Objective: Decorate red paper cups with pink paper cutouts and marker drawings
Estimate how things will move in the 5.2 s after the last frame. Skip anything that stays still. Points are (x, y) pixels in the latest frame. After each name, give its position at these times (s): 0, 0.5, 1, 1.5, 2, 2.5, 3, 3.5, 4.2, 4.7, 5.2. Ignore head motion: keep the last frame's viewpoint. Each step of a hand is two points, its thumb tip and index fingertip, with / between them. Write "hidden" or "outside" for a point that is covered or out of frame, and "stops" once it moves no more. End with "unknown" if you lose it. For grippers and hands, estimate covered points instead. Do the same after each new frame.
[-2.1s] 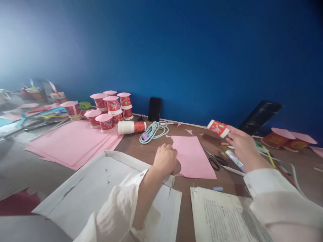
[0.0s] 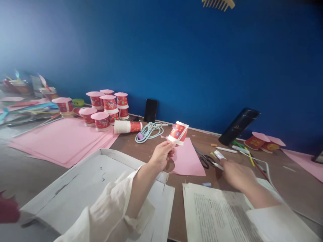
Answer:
red patterned paper cup: (178, 132) (173, 131) (175, 131) (187, 137) (195, 137) (186, 136) (191, 139) (179, 133) stops
white marker with light blue end: (219, 167) (203, 134) (203, 145) (199, 144) (200, 144) (202, 144) (206, 149) (203, 147) (196, 153) stops
left hand: (176, 141)/(176, 145) (176, 140)/(174, 142) (178, 141)/(178, 142) (187, 151)/(191, 151) (183, 141)/(186, 144) (184, 145)/(186, 143) (182, 145)/(184, 146) (178, 142)/(177, 142) stops
right hand: (225, 172)/(219, 166) (205, 130)/(208, 121) (195, 141)/(199, 137) (188, 142)/(193, 138) (202, 138)/(192, 135) (195, 139)/(197, 135) (197, 139)/(191, 137) (197, 145)/(200, 134) (189, 149)/(191, 142) stops

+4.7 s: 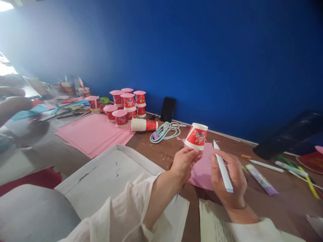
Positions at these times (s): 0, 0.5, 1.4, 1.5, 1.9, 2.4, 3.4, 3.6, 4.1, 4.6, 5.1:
red patterned paper cup: (196, 136) (197, 137) (201, 140) (202, 141) (205, 140) (200, 137) (201, 139) stops
white marker with light blue end: (223, 167) (223, 166) (225, 163) (220, 162) (217, 162) (224, 173) (225, 168) stops
left hand: (201, 149)/(199, 148) (198, 148)/(198, 148) (191, 147)/(190, 148) (192, 148)/(192, 148) (197, 146)/(196, 147) (200, 147)/(199, 145) (202, 149)/(201, 150) (202, 149)/(201, 150) (205, 151)/(202, 152) stops
right hand: (212, 159)/(214, 151) (212, 159)/(214, 151) (208, 159)/(218, 148) (205, 160)/(213, 148) (209, 159)/(210, 149) (211, 161)/(210, 153) (211, 160)/(210, 151) stops

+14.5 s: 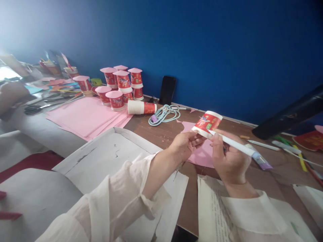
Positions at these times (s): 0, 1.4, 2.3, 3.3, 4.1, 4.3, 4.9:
white marker with light blue end: (234, 144) (245, 145) (226, 139) (228, 146) stops
left hand: (197, 132)/(201, 130) (194, 129)/(197, 129) (207, 134)/(205, 133) (207, 131)/(203, 131) stops
right hand: (215, 137)/(215, 131) (231, 134)/(230, 125) (219, 132)/(219, 127) (212, 139)/(209, 132) stops

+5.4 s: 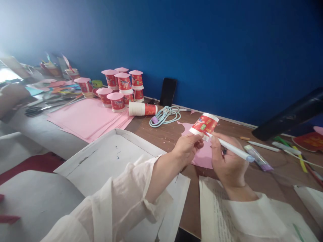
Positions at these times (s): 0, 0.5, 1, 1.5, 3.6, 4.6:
white marker with light blue end: (230, 147) (230, 147) (230, 147) (231, 147) (237, 143) hidden
left hand: (207, 132)/(202, 132) (204, 133)/(201, 133) (202, 133)/(201, 133) stops
right hand: (214, 139)/(211, 134) (214, 139)/(211, 135) (214, 140)/(211, 135) (214, 140)/(211, 135) (224, 133)/(223, 132) unknown

